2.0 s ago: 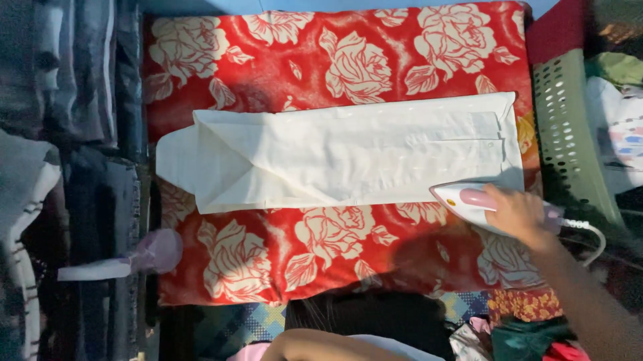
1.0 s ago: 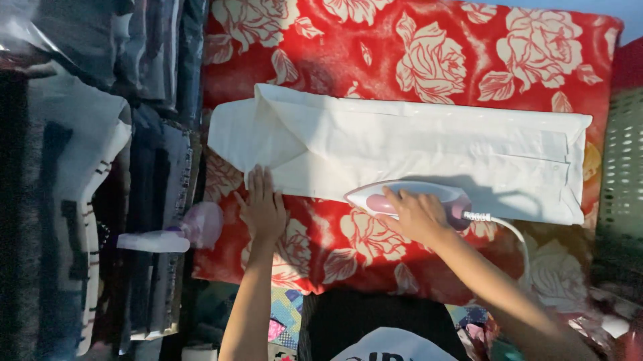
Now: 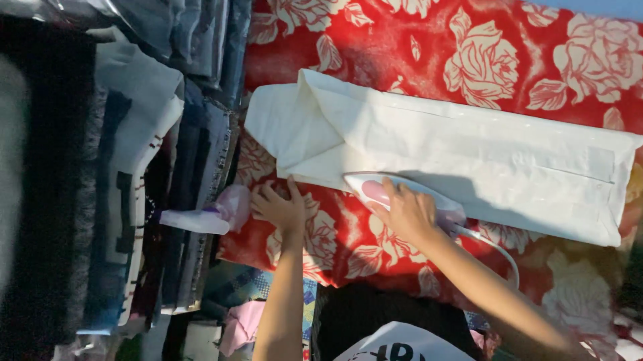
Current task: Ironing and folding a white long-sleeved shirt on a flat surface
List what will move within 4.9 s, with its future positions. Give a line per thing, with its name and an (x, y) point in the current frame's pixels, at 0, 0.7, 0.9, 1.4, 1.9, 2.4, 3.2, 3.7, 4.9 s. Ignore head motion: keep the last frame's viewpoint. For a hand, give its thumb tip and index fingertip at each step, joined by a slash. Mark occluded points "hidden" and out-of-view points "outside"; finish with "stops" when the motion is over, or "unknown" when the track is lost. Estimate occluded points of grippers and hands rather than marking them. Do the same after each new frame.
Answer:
pink and white iron: (406, 203) (394, 201) (382, 198) (352, 185) (342, 187) (369, 221) (487, 233) (620, 143) (624, 126)
left hand: (292, 178)/(269, 180) (282, 179)/(284, 185) (282, 180)/(280, 183) (276, 188)/(270, 180) (271, 206)/(270, 191) (267, 210)/(269, 195) (415, 182)/(412, 153) (414, 180)/(405, 145) (413, 184)/(399, 149)
right hand: (375, 209)/(386, 182) (362, 210)/(371, 182) (347, 207)/(357, 179) (317, 196)/(325, 168) (313, 190)/(311, 171) (330, 231)/(339, 215) (460, 242)/(467, 215) (576, 156)/(592, 137) (596, 124)/(618, 104)

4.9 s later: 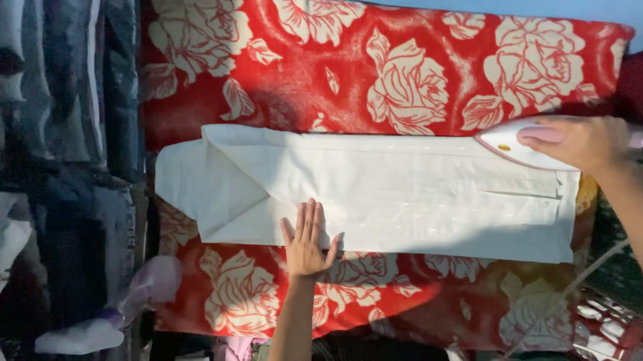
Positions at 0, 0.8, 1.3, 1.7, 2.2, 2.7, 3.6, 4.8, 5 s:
pink and white iron: (555, 143) (501, 145) (471, 141) (435, 137) (388, 139) (343, 140) (282, 133) (262, 131) (266, 137)
right hand: (527, 142)/(549, 118) (462, 147)/(484, 120) (432, 148)/(449, 126) (393, 150)/(412, 128) (343, 152)/(366, 133) (292, 149)/(318, 129) (231, 142)/(258, 128) (217, 130)/(237, 131) (208, 137)/(236, 136)

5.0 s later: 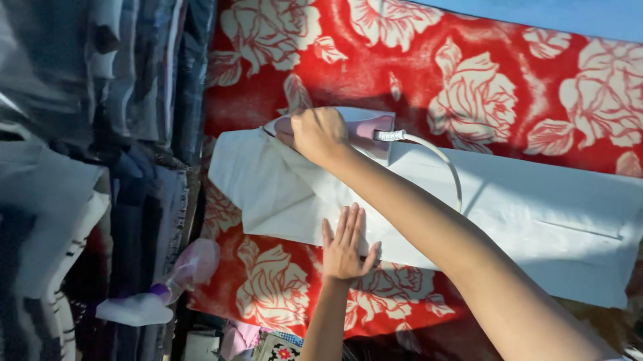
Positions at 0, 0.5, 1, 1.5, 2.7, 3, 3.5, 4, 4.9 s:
white long-sleeved shirt: (432, 209) (432, 209) (432, 209) (432, 209) (432, 209) (432, 209) (432, 209) (432, 209) (398, 204)
pink and white iron: (334, 131) (395, 139) (512, 161) (604, 174) (634, 187) (637, 190) outside (416, 329) (414, 327)
left hand: (378, 242)/(363, 207) (379, 241)/(365, 206) (380, 243)/(368, 207) (379, 240)/(366, 205) (334, 164)/(311, 128) (331, 164)/(308, 128) (317, 171)/(297, 150) (269, 230)/(256, 235) (217, 227)/(215, 237)
right hand: (280, 123)/(304, 126) (343, 142)/(367, 124) (455, 162)/(479, 149) (542, 171)/(569, 150) (570, 188)/(593, 168) (594, 183)/(615, 165) outside (370, 327)/(392, 299) (237, 106)/(233, 95)

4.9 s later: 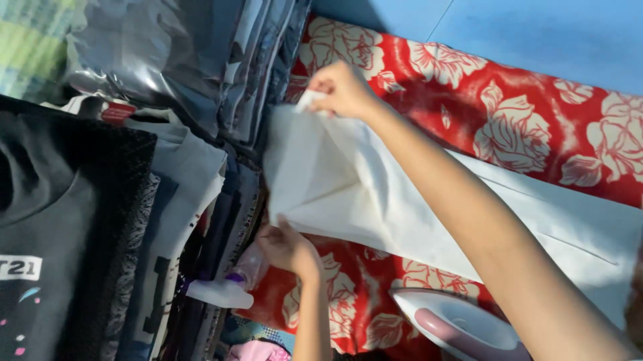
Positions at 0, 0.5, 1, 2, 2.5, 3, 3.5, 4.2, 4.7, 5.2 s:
white long-sleeved shirt: (452, 211) (487, 214) (470, 235) (506, 236) (526, 196) (480, 172) (485, 175) (478, 184) (464, 235) (464, 241)
pink and white iron: (462, 326) (462, 326) (462, 326) (462, 326) (462, 326) (459, 337) (592, 333) (611, 329) (611, 329) (585, 306)
left hand: (283, 218)/(281, 227) (516, 303)/(514, 298) (548, 322)/(558, 321) (460, 167)/(436, 158) (420, 195)/(394, 178) (394, 215)/(386, 207) (397, 212)/(391, 215) (397, 243)/(391, 241) (405, 306)/(397, 288) (469, 334)/(468, 294)
right hand: (316, 111)/(315, 101) (530, 108)/(535, 120) (562, 212)/(568, 198) (555, 295)/(582, 302) (630, 222)/outside (460, 342)/(473, 336) (630, 337)/(613, 350) (499, 282)/(509, 285) (504, 338)/(514, 343) (594, 295)/(602, 291)

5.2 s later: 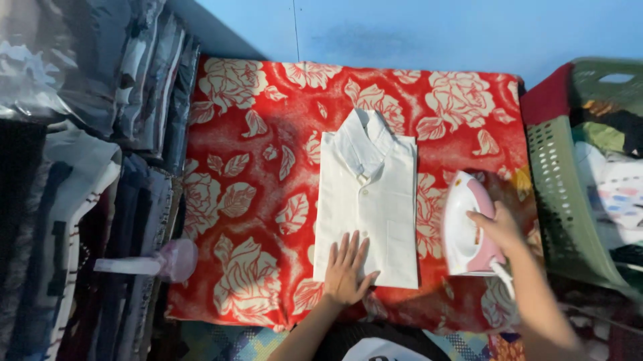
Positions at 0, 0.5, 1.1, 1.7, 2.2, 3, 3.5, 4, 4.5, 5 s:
white long-sleeved shirt: (367, 206) (367, 206) (367, 206) (367, 206) (367, 206) (367, 206) (369, 221) (373, 227) stops
pink and white iron: (474, 227) (410, 177) (373, 159) (299, 164) (295, 233) (456, 241) (450, 176) stops
left hand: (376, 270)/(364, 236) (360, 277)/(341, 243) (329, 288)/(320, 257) (319, 290)/(314, 268) (245, 314)/(244, 300) (337, 255)/(327, 235) (356, 136)/(347, 142) (340, 156)/(341, 157) (336, 153)/(341, 157) (332, 150)/(336, 156)
right hand: (473, 214)/(481, 210) (415, 163)/(431, 160) (388, 155)/(394, 150) (315, 155)/(320, 157) (304, 221)/(311, 219) (465, 238)/(488, 234) (371, 142)/(371, 136) (397, 148)/(400, 146) (397, 149)/(397, 150) (401, 143)/(402, 149)

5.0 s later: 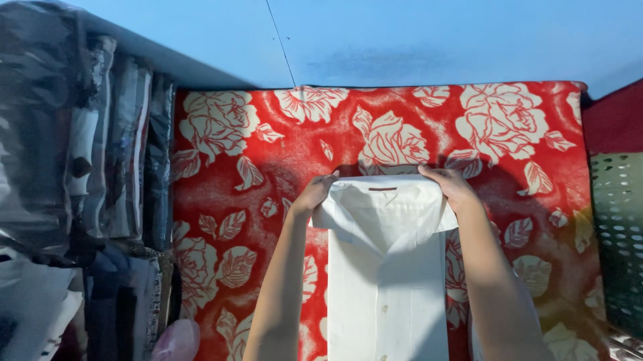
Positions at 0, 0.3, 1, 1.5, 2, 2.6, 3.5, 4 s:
white long-sleeved shirt: (386, 271) (384, 270) (383, 269) (384, 262) (383, 260) (381, 260) (383, 255) (379, 254)
pink and white iron: (517, 306) (517, 306) (517, 306) (517, 306) (517, 306) (517, 306) (474, 328) (405, 301)
left hand: (336, 177)/(341, 182) (349, 186)/(336, 168) (356, 175)/(357, 172) (332, 202)/(314, 198) (362, 223)/(365, 219) (370, 241)/(365, 227) (369, 229)/(371, 214) (371, 232)/(370, 222)
right hand: (420, 170)/(421, 174) (415, 184)/(428, 171) (402, 175)/(402, 173) (420, 202)/(443, 198) (412, 221)/(417, 224) (380, 234)/(381, 227) (470, 312)/(488, 287) (408, 278)/(407, 248)

